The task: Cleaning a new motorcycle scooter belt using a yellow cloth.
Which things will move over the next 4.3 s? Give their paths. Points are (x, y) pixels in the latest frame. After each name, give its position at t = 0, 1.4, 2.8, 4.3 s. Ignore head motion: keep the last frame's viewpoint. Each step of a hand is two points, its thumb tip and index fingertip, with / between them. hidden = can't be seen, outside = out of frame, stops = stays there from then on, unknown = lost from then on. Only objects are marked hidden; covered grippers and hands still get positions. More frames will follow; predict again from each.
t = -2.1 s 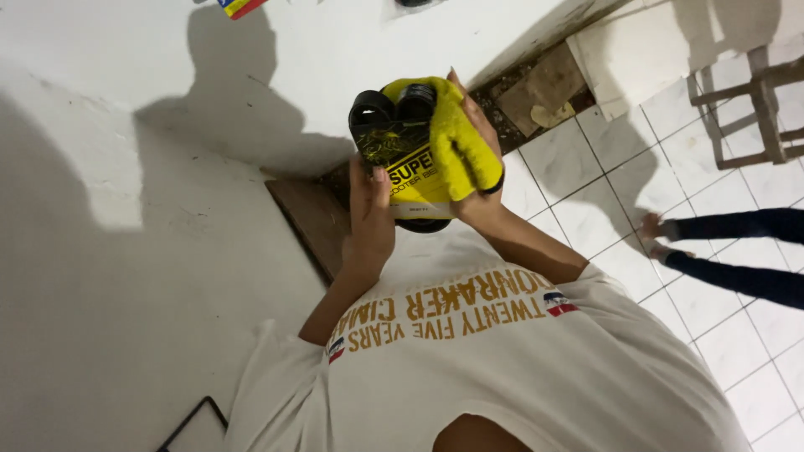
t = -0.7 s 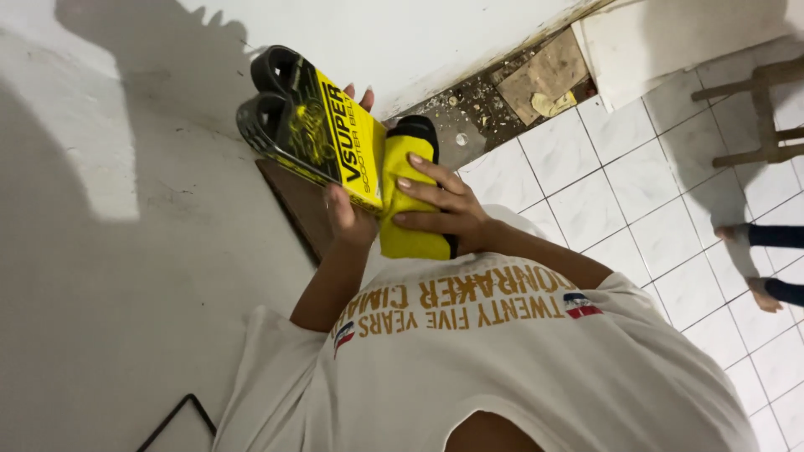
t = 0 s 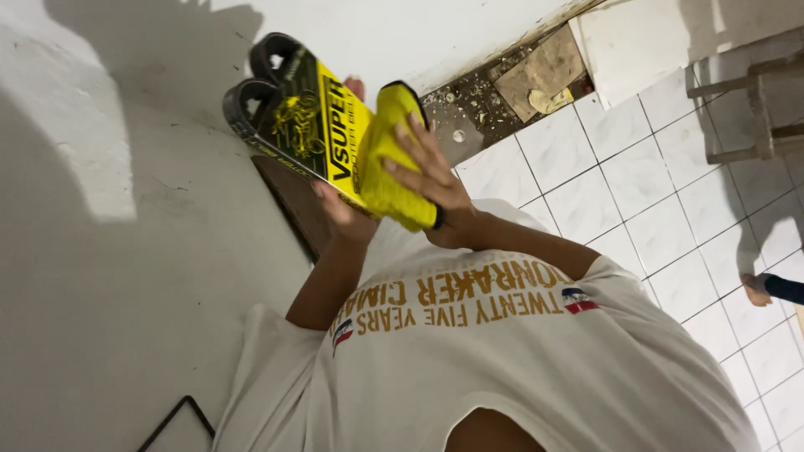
packaged scooter belt: (317, 131) (325, 121) (367, 120) (402, 139)
yellow cloth with black trim: (397, 158) (405, 153) (425, 145) (446, 145)
left hand: (318, 180)/(333, 97) (328, 181)/(354, 114) (360, 183)/(381, 151) (394, 205)/(403, 154)
right hand: (401, 193)/(390, 159) (405, 193)/(397, 154) (404, 210)/(404, 167) (420, 209)/(436, 172)

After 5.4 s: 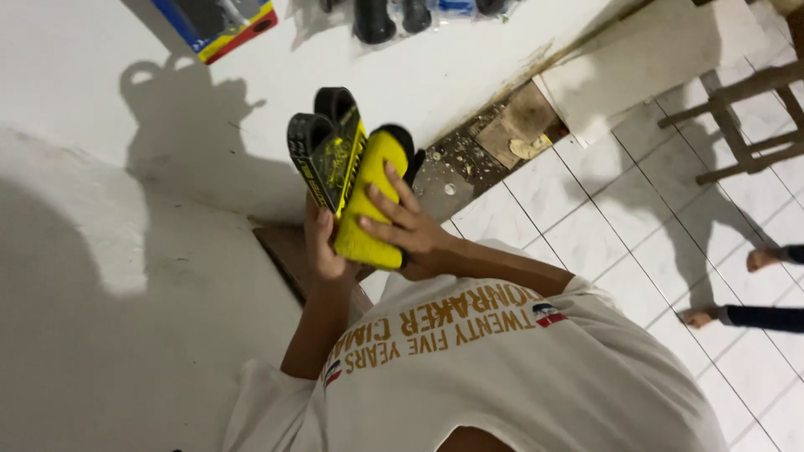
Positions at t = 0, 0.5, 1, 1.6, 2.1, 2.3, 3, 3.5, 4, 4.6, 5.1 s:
packaged scooter belt: (337, 169) (351, 173) (371, 176) (387, 179) (383, 179) (368, 175) (376, 183) (360, 176) (358, 171) (368, 178) (363, 176)
yellow cloth with black trim: (379, 196) (386, 188) (396, 188) (412, 170) (413, 160) (407, 165) (404, 170) (384, 189) (384, 184) (399, 165) (389, 181)
left hand: (326, 210)/(340, 177) (389, 220)/(372, 196) (395, 225)/(385, 196) (379, 217)/(391, 190) (375, 215)/(383, 190) (366, 214)/(374, 187) (368, 211)/(382, 185) (375, 223)/(370, 192) (375, 217)/(363, 190) (378, 224)/(374, 194) (364, 221)/(370, 189)
right hand: (368, 243)/(365, 213) (375, 215)/(375, 189) (403, 251)/(391, 194) (409, 235)/(402, 179) (400, 222)/(403, 167) (387, 210)/(401, 166) (400, 237)/(394, 178) (377, 244)/(369, 208) (380, 240)/(370, 200) (385, 228)/(385, 174) (375, 232)/(374, 194)

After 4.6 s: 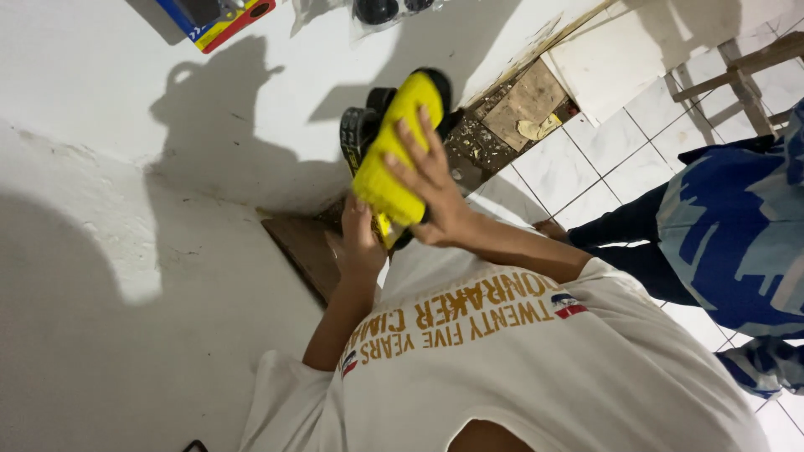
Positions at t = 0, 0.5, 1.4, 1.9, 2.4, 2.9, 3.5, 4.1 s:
packaged scooter belt: (369, 163) (364, 161) (327, 149) (329, 152) (333, 154) (338, 153) (308, 153) (301, 153)
yellow cloth with black trim: (402, 148) (392, 165) (382, 179) (390, 172) (390, 167) (393, 169) (376, 186) (376, 201)
left hand: (381, 210)/(376, 180) (367, 207)/(372, 175) (311, 194)/(341, 161) (334, 198)/(346, 169) (322, 201)/(340, 168) (320, 197)/(342, 164) (289, 202)/(313, 162) (290, 203)/(325, 163)
right hand: (389, 214)/(387, 157) (379, 219)/(377, 179) (381, 229)/(368, 190) (377, 222)/(372, 178) (386, 217)/(375, 171) (387, 223)/(377, 174) (385, 243)/(360, 201) (393, 242)/(360, 229)

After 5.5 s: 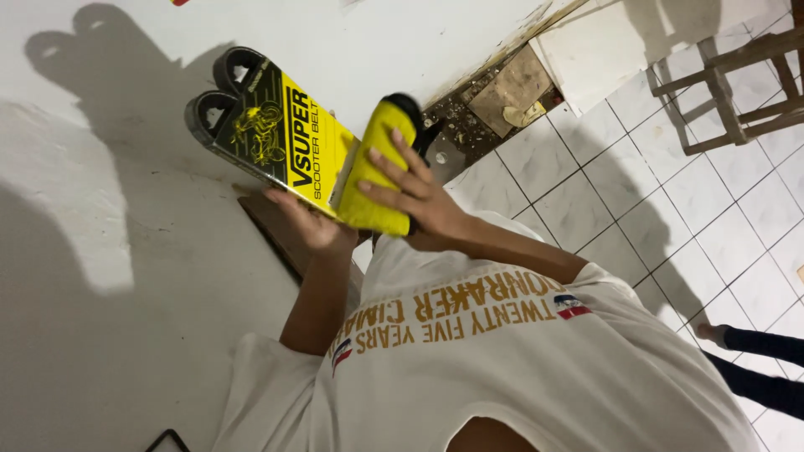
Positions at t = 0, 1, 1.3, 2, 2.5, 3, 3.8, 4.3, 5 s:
packaged scooter belt: (279, 138) (286, 146) (315, 141) (322, 142) (335, 144) (354, 145) (372, 155) (370, 152) (380, 168)
yellow cloth with black trim: (382, 166) (394, 156) (376, 186) (394, 149) (389, 162) (393, 157) (415, 129) (402, 149) (441, 104)
left hand: (291, 197)/(291, 159) (291, 205)/(296, 163) (319, 214)/(313, 174) (353, 207)/(324, 180) (316, 199)/(345, 170) (364, 206)/(349, 174) (352, 203)/(369, 171) (365, 210)/(373, 180) (351, 207)/(374, 171)
right hand: (378, 223)/(362, 190) (377, 217)/(368, 178) (379, 230)/(357, 214) (375, 205)/(372, 164) (370, 214)/(367, 181) (370, 213)/(369, 177) (391, 201)/(396, 148) (392, 224)/(378, 172) (416, 176)/(422, 116)

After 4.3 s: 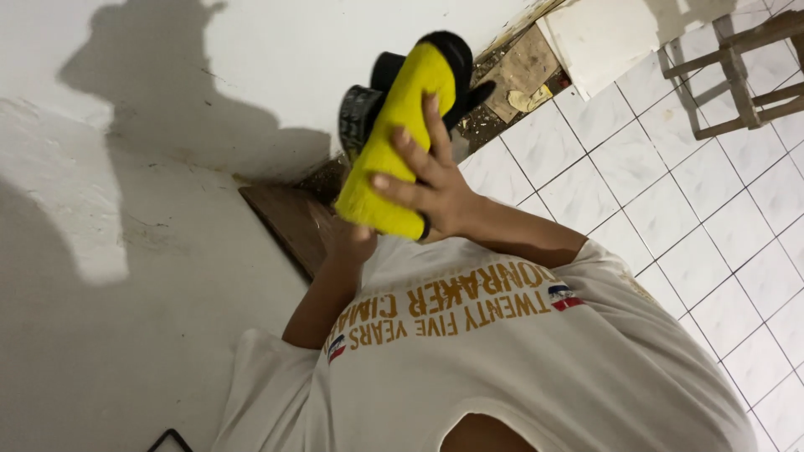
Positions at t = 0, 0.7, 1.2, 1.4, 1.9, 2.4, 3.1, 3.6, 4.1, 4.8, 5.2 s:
packaged scooter belt: (372, 143) (382, 159) (377, 155) (370, 145) (366, 143) (362, 139) (355, 141) (343, 136) (338, 130) (322, 130) (307, 128)
yellow cloth with black trim: (403, 138) (443, 91) (434, 99) (404, 147) (396, 158) (389, 161) (414, 123) (395, 156) (380, 182) (395, 157) (392, 159)
left hand: (368, 202)/(376, 172) (352, 199)/(376, 162) (349, 201)/(366, 165) (370, 203)/(371, 164) (365, 214)/(364, 169) (366, 197)/(364, 164) (351, 196)/(355, 170) (361, 200)/(330, 170) (362, 180)/(375, 171) (302, 184)/(328, 149) (284, 185)/(317, 144)
right hand: (394, 215)/(379, 163) (418, 167)/(423, 103) (401, 165)/(417, 111) (382, 221)/(381, 168) (370, 211)/(368, 180) (382, 222)/(364, 189) (380, 183)/(394, 135) (372, 211)/(373, 174) (371, 222)/(360, 203) (381, 214)/(373, 179) (383, 215)/(370, 181)

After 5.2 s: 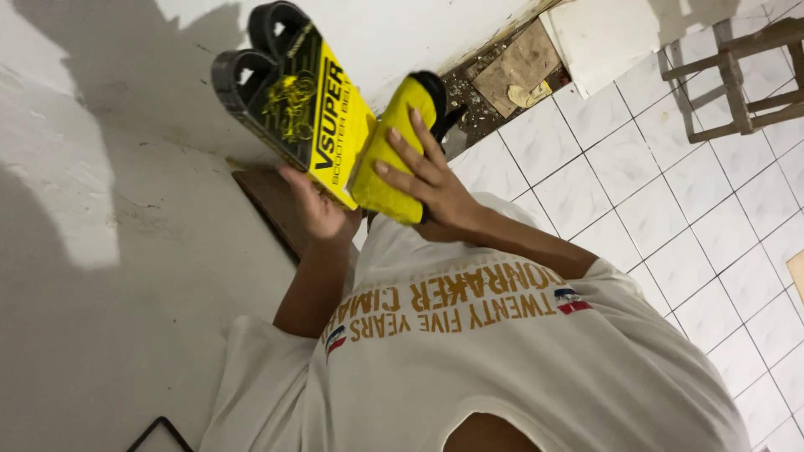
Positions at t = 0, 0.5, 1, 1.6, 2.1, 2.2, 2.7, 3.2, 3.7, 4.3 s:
packaged scooter belt: (308, 110) (292, 119) (271, 113) (290, 121) (284, 111) (276, 114) (289, 112) (312, 115) (285, 116) (366, 131)
yellow cloth with black trim: (398, 148) (400, 158) (399, 153) (386, 146) (377, 171) (381, 173) (381, 177) (379, 178) (404, 140) (415, 136)
left hand: (282, 170)/(318, 128) (288, 180)/(293, 139) (303, 183)/(251, 158) (323, 189)/(272, 177) (264, 174)/(298, 125) (268, 178)/(293, 130) (273, 175)/(308, 132) (296, 183)/(295, 144) (259, 175)/(304, 116) (329, 178)/(375, 152)
right hand: (385, 205)/(375, 170) (391, 212)/(376, 180) (390, 206)/(378, 175) (379, 202)/(363, 170) (379, 221)/(357, 202) (388, 216)/(361, 208) (383, 222)/(361, 214) (377, 234)/(360, 217) (397, 198)/(386, 162) (401, 207)/(392, 165)

